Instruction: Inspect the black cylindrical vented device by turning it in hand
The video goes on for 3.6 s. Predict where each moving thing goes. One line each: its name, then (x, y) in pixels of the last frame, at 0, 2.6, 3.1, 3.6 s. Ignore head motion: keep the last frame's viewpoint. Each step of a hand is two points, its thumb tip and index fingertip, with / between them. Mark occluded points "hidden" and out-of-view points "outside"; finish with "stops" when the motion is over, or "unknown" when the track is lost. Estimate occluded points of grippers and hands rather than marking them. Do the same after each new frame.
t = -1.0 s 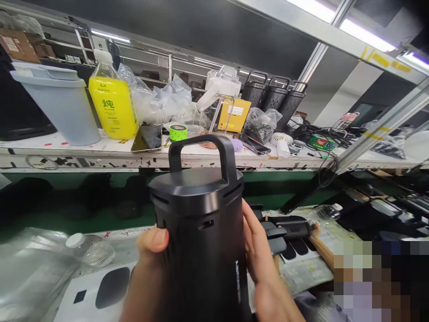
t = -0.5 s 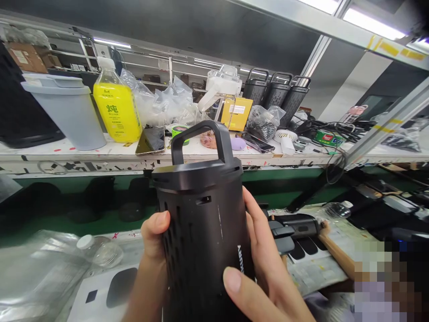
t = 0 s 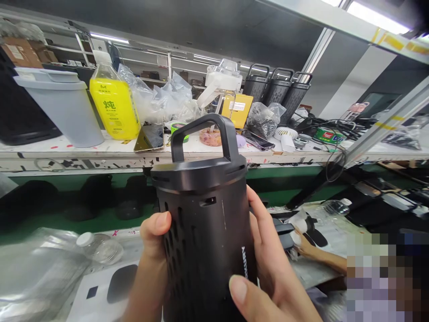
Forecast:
black cylindrical vented device with handle: (206, 236) (200, 238) (225, 244) (231, 254)
left hand: (170, 210)/(171, 201) (185, 226)/(199, 199) (216, 220)/(198, 184) (215, 219)/(208, 189)
right hand: (225, 265)/(247, 195) (207, 286)/(230, 197) unknown

